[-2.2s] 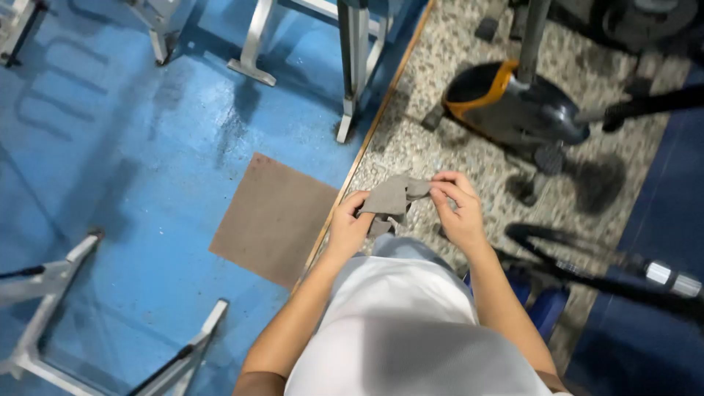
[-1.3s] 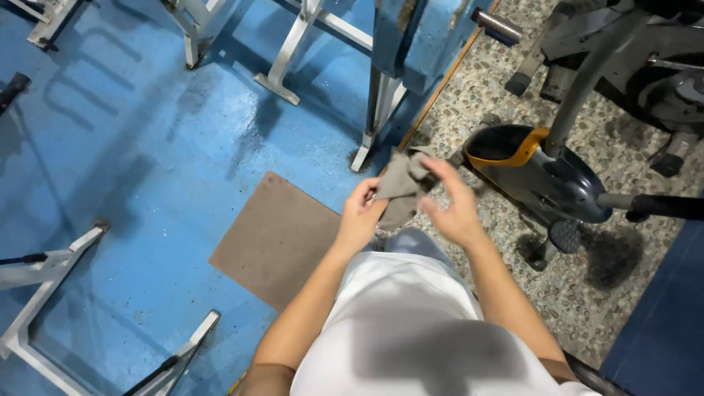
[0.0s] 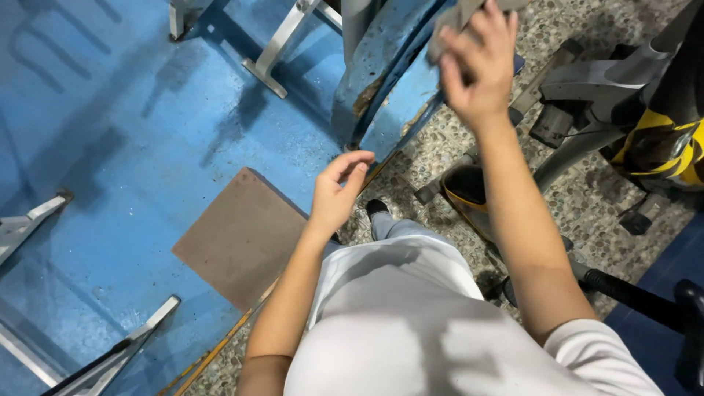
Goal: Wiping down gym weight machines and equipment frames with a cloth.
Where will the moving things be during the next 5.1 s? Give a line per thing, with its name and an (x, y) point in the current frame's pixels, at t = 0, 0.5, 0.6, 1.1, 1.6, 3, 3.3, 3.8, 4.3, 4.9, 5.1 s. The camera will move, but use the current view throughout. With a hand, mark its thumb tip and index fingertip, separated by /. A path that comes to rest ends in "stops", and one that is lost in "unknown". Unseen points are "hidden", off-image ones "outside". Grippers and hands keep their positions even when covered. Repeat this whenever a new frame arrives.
gray cleaning cloth: (460, 22) (460, 50) (449, 66) (474, 29) (450, 66) (460, 45) (433, 89) (465, 35) (413, 97) (474, 39) (450, 66)
light blue chipped weight plate: (411, 97) (425, 96) (438, 91) (457, 85) (463, 81) (454, 91) (468, 75) (465, 81) (465, 66) (455, 92) (477, 76)
left hand: (363, 169)/(371, 156) (396, 150)/(384, 109) (398, 145)/(384, 104) (425, 146)/(410, 100) (403, 159)/(384, 123) (400, 155)/(377, 124) (405, 164)/(371, 131) (418, 135)/(400, 98) (388, 163)/(367, 131) (386, 170)/(370, 137) (419, 151)/(382, 98)
right hand: (444, 51)/(442, 34) (425, 83)/(423, 75) (419, 99)/(412, 95) (467, 43)/(467, 25) (421, 100)/(415, 94) (450, 67)/(443, 57) (416, 117)/(407, 109) (457, 62)/(452, 47) (394, 127)/(387, 114) (460, 58)/(458, 49) (437, 92)/(434, 85)

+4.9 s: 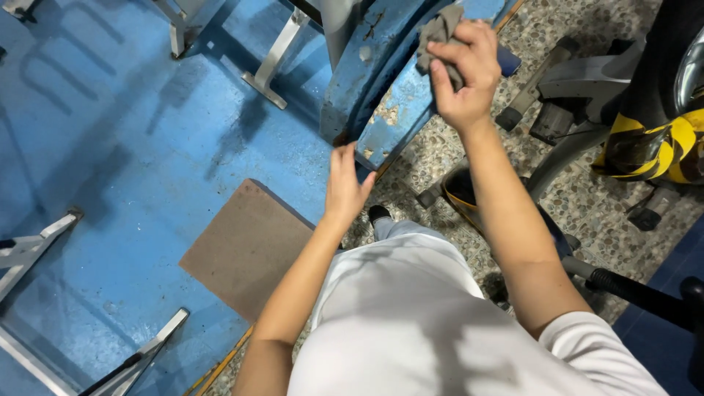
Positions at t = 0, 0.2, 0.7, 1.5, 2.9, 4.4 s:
gray cleaning cloth: (442, 42) (422, 70) (440, 72) (443, 54) (432, 137) (477, 65)
light blue chipped weight plate: (416, 95) (426, 78) (433, 93) (436, 83) (435, 82) (445, 67)
left hand: (372, 174)/(353, 143) (400, 153)/(358, 104) (401, 166)/(373, 132) (416, 139)/(393, 97) (396, 167)/(368, 134) (406, 142)/(406, 115)
right hand: (431, 62)/(428, 53) (412, 96)/(408, 89) (432, 96)/(425, 88) (430, 88)/(426, 48) (423, 146)/(441, 127) (458, 89)/(484, 58)

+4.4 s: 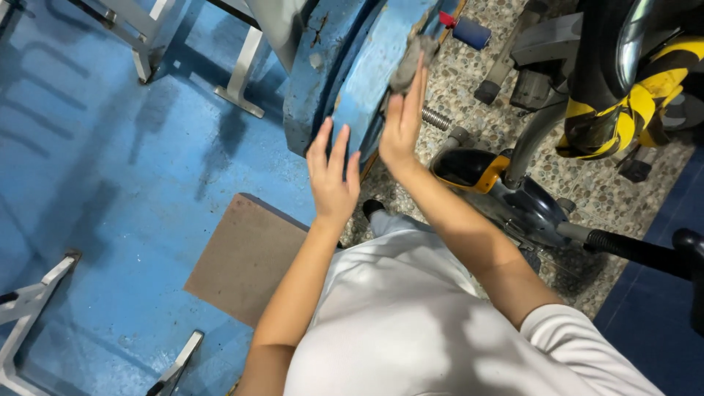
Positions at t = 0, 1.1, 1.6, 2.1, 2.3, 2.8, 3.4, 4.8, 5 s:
gray cleaning cloth: (411, 62) (419, 57) (418, 82) (394, 93) (398, 82) (407, 84) (421, 70) (410, 68) (382, 73)
light blue chipped weight plate: (378, 70) (379, 73) (377, 73) (377, 70) (375, 71) (385, 75) (384, 76) (390, 80) (376, 72)
left hand: (356, 152)/(347, 127) (360, 146)/(350, 120) (361, 140)/(351, 113) (356, 152)/(346, 128) (357, 157)/(346, 136) (373, 150)/(340, 116) (373, 147)/(361, 113) (363, 159)/(333, 132) (356, 163)/(327, 136)
right hand: (397, 89)/(418, 54) (404, 90)/(421, 58) (393, 110)/(402, 86) (376, 112)/(393, 79) (384, 107)/(396, 57) (368, 114)/(355, 97) (372, 95)/(365, 82) (400, 34)/(384, 30) (371, 61)/(363, 52)

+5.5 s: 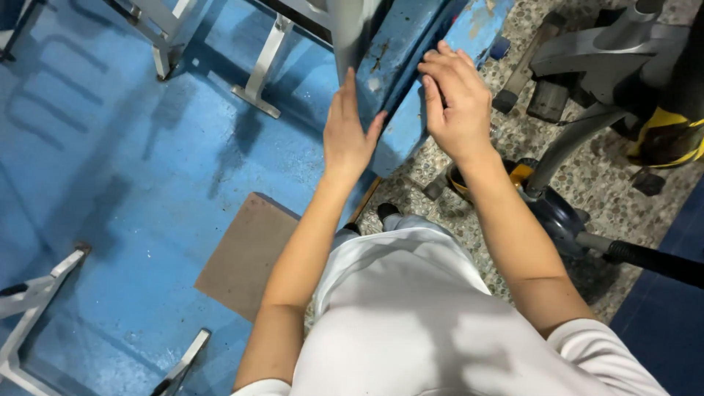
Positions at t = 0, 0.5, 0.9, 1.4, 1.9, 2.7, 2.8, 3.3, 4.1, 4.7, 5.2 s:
gray cleaning cloth: (439, 64) (412, 35) (403, 45) (418, 55) (458, 42) (452, 45) (442, 50) (448, 40) (416, 63) (427, 40) (418, 58)
light blue chipped weight plate: (436, 88) (470, 92) stops
darker blue chipped weight plate: (392, 62) (370, 88) (370, 96) (409, 77) (439, 71) (436, 72) (435, 71) (419, 75) (412, 70) stops
left hand: (384, 115)/(349, 72) (372, 126)/(341, 91) (363, 153)/(336, 127) (397, 146)/(377, 94) (413, 146)/(388, 104) (416, 131)/(385, 81) (401, 141)/(382, 89) (390, 156)/(362, 114) (375, 156)/(343, 118) (390, 144)/(356, 100) (376, 161)/(341, 122)
right hand: (424, 78)/(419, 69) (370, 31)/(376, 15) (379, 63)/(375, 65) (400, 111)/(386, 70) (451, 71)/(447, 29) (416, 67)/(425, 36) (404, 95)/(406, 60) (419, 70)/(423, 33) (395, 109)/(380, 70) (408, 76)/(392, 52) (394, 95)/(388, 69)

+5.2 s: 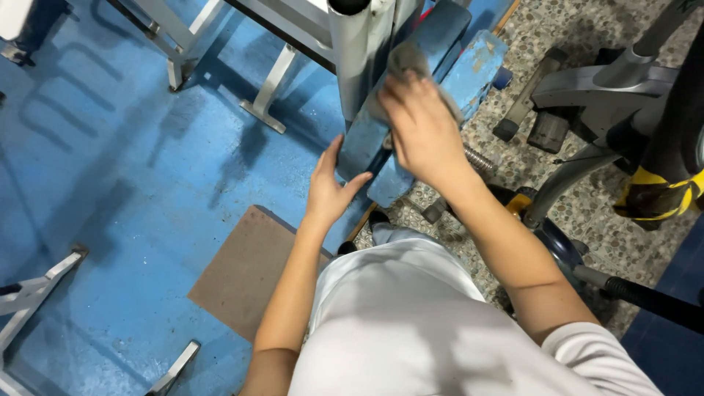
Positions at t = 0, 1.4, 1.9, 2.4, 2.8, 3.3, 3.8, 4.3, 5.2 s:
gray cleaning cloth: (409, 81) (390, 97) (420, 75) (400, 101) (441, 47) (423, 94) (458, 67) (453, 73) (415, 117)
left hand: (370, 176)/(339, 137) (371, 156)/(345, 118) (366, 174)/(339, 142) (386, 151)/(365, 107) (381, 161)/(351, 125) (383, 167)/(348, 130) (403, 174)/(345, 130) stops
right hand: (386, 114)/(381, 90) (370, 141)/(360, 111) (419, 93)/(414, 64) (390, 144)/(380, 114) (453, 59)/(451, 21) (424, 120)/(419, 88) (473, 78)/(462, 48) (451, 80)/(468, 45) (401, 133)/(427, 101)

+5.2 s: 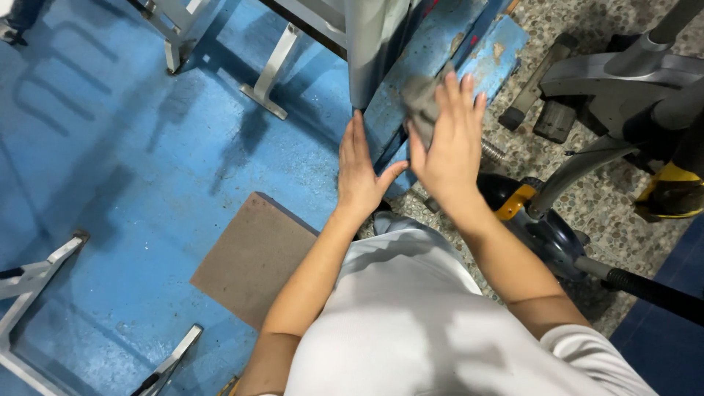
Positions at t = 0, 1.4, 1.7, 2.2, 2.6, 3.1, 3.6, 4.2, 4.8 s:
gray cleaning cloth: (427, 103) (466, 61) (449, 103) (459, 85) (483, 31) (468, 53) (467, 57) (448, 68) (431, 71)
light blue chipped weight plate: (453, 106) (452, 101) (464, 92) (459, 94) (446, 102) (460, 90) (450, 107) (460, 98) (464, 92)
darker blue chipped weight plate: (418, 73) (410, 68) (423, 55) (419, 58) (408, 67) (416, 55) (412, 67) (411, 75) (412, 63)
left hand: (408, 164)/(354, 118) (437, 164)/(364, 95) (439, 161)/(397, 87) (435, 168)/(394, 110) (417, 176)/(362, 128) (457, 135)/(403, 66) (428, 172)/(368, 128) (402, 169)/(356, 135) (387, 143)/(357, 113)
right hand: (411, 121)/(440, 86) (461, 81)/(464, 49) (455, 116)/(449, 99) (460, 90)/(462, 72) (490, 35)/(491, 13) (465, 57)/(474, 38) (459, 55)/(470, 40) (455, 83)/(439, 68) (431, 93)/(412, 83)

